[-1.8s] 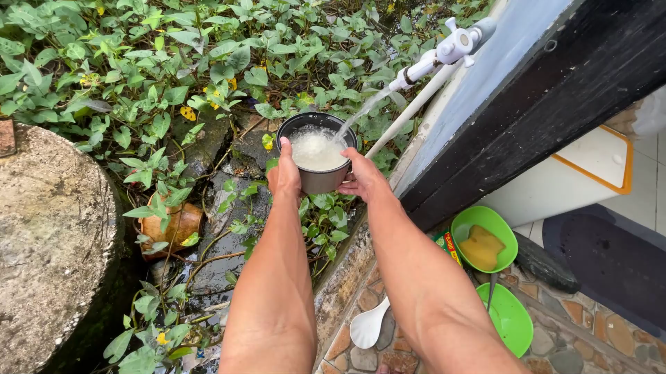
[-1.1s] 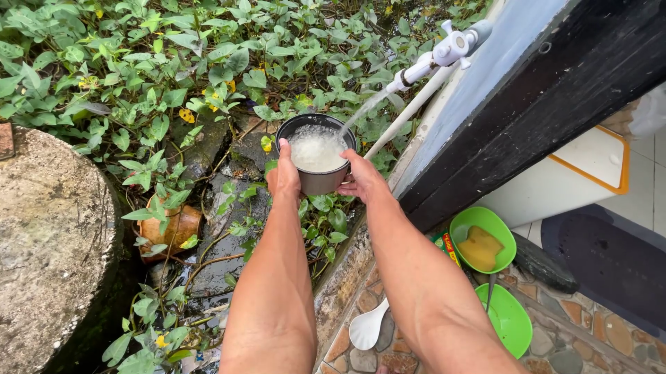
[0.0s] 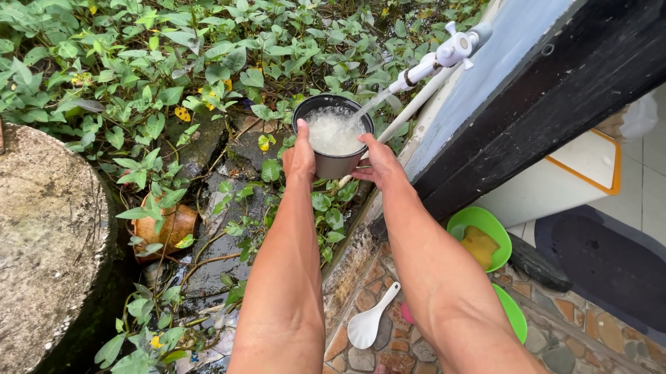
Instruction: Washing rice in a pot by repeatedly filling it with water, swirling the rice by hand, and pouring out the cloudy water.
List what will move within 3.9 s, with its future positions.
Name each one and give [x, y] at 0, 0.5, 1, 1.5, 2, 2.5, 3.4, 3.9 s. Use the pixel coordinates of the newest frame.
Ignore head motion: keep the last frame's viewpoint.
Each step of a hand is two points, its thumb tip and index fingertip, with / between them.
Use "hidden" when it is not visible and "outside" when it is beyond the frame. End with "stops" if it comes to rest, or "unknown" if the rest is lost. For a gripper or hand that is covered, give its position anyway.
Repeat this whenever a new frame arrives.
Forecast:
dark metal rice pot: [333, 136] [332, 135] [329, 138] [318, 139] [317, 142] [320, 146] [300, 158] [253, 162]
left hand: [306, 117]/[304, 153] [320, 132]/[304, 154] [313, 130]/[302, 155] [291, 126]/[289, 156] [289, 128]/[286, 159] [292, 127]/[291, 162] [268, 138]/[269, 175] [215, 142]/[221, 178]
right hand: [357, 136]/[366, 146] [358, 136]/[366, 144] [354, 139]/[364, 148] [343, 141]/[352, 149] [340, 143]/[350, 151] [344, 145]/[355, 156] [334, 132]/[322, 134] [334, 137]/[325, 137]

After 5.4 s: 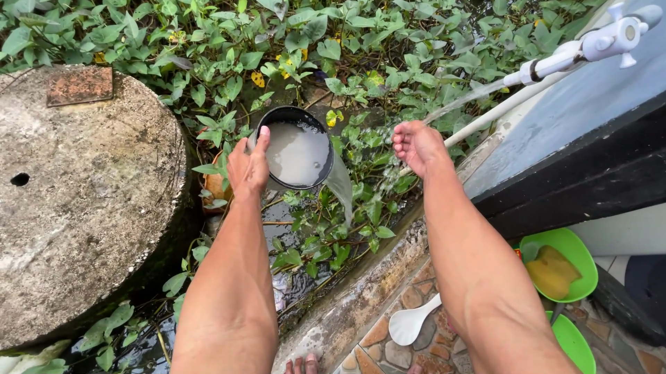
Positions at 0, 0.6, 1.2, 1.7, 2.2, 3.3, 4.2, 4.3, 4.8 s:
dark metal rice pot: [293, 149] [293, 148] [293, 149] [294, 149] [295, 149] [314, 143] [384, 138] [378, 134] [369, 131]
left hand: [272, 130]/[251, 143] [273, 128]/[249, 136] [278, 129]/[248, 130] [283, 128]/[250, 126] [288, 127]/[252, 122] [295, 122]/[269, 133] [358, 120]/[343, 147] [351, 119]/[341, 148] [341, 123]/[339, 150]
right hand: [404, 127]/[396, 129] [405, 126]/[400, 133] [406, 126]/[401, 133] [408, 126]/[403, 132] [409, 123]/[402, 130] [412, 128]/[400, 132] [430, 144]/[424, 144] [426, 142]/[420, 144] [423, 140]/[415, 143]

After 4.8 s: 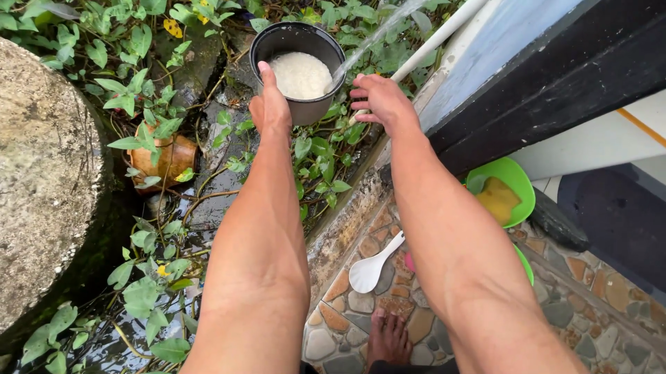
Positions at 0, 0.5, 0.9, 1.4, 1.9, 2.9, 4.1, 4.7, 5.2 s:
dark metal rice pot: [298, 72] [323, 77] [323, 85] [324, 92] [327, 90] [323, 81] [323, 82] [324, 76] [328, 78]
left hand: [259, 63]/[268, 100] [284, 62]/[307, 98] [280, 63]/[304, 97] [282, 67]/[294, 96] [287, 64]/[279, 95] [290, 64]/[292, 92] [294, 68]/[294, 99] [292, 63]/[294, 97] [295, 68]/[297, 101]
right hand: [358, 77]/[352, 82] [368, 70]/[373, 74] [366, 67]/[373, 72] [368, 69]/[376, 69] [373, 62]/[370, 77] [375, 66]/[373, 85] stops

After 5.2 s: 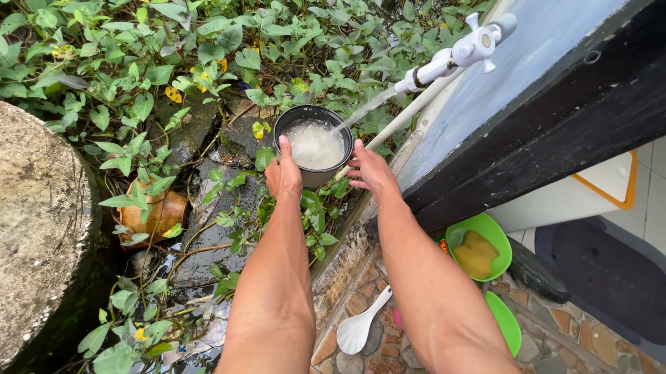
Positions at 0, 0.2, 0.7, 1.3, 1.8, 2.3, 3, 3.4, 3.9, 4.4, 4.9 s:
dark metal rice pot: [313, 144] [313, 144] [312, 145] [301, 147] [308, 150] [308, 152] [308, 154] [303, 156] [242, 157] [182, 161] [162, 166]
left hand: [283, 138]/[285, 163] [283, 138]/[287, 163] [284, 136]/[287, 163] [272, 137]/[277, 165] [278, 141]/[281, 169] [279, 140]/[282, 168] [277, 140]/[280, 170] [272, 140]/[274, 171] [206, 143]/[214, 177] [132, 153]/[160, 186] [111, 162]/[140, 193]
right hand: [357, 138]/[354, 153] [358, 138]/[354, 153] [359, 136]/[355, 152] [358, 135]/[353, 151] [360, 137]/[356, 152] [360, 135]/[356, 151] [360, 136]/[356, 151] [354, 138]/[347, 139] [324, 130]/[320, 135] [329, 123]/[329, 132] [335, 122]/[335, 133]

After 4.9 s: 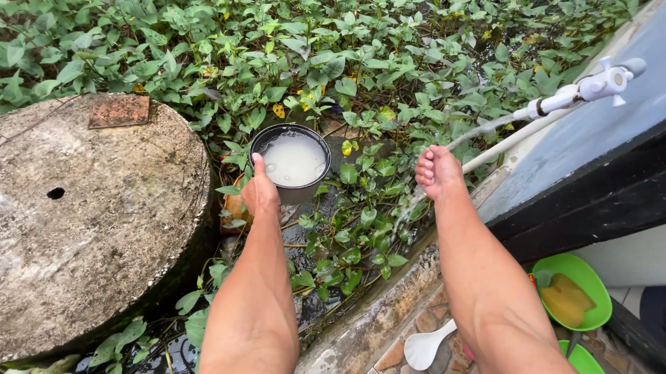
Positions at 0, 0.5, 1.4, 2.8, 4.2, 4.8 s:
dark metal rice pot: [290, 162] [291, 163] [291, 167] [302, 167] [305, 167] [307, 163]
left hand: [262, 152]/[267, 181] [267, 151]/[253, 174] [275, 153]/[249, 161] [294, 151]/[261, 151] [308, 151]/[268, 142] [311, 148]/[270, 136]

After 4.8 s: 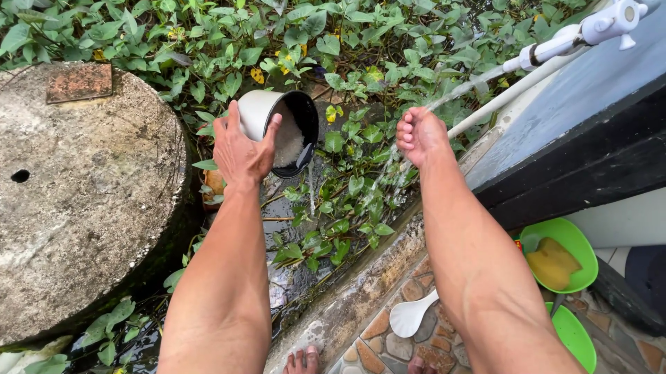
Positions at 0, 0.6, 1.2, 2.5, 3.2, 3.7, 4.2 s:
dark metal rice pot: [278, 133] [311, 131] [375, 126] [373, 139] [372, 135] stops
left hand: [279, 116]/[234, 105] [291, 111]/[265, 126] [352, 109]/[334, 132] [347, 117]/[335, 151] stops
right hand: [412, 110]/[409, 119] [412, 119]/[402, 123] [430, 125]/[419, 127] [426, 131]/[422, 137] [426, 132]/[422, 144] [436, 127]/[434, 131] [439, 125]/[438, 130]

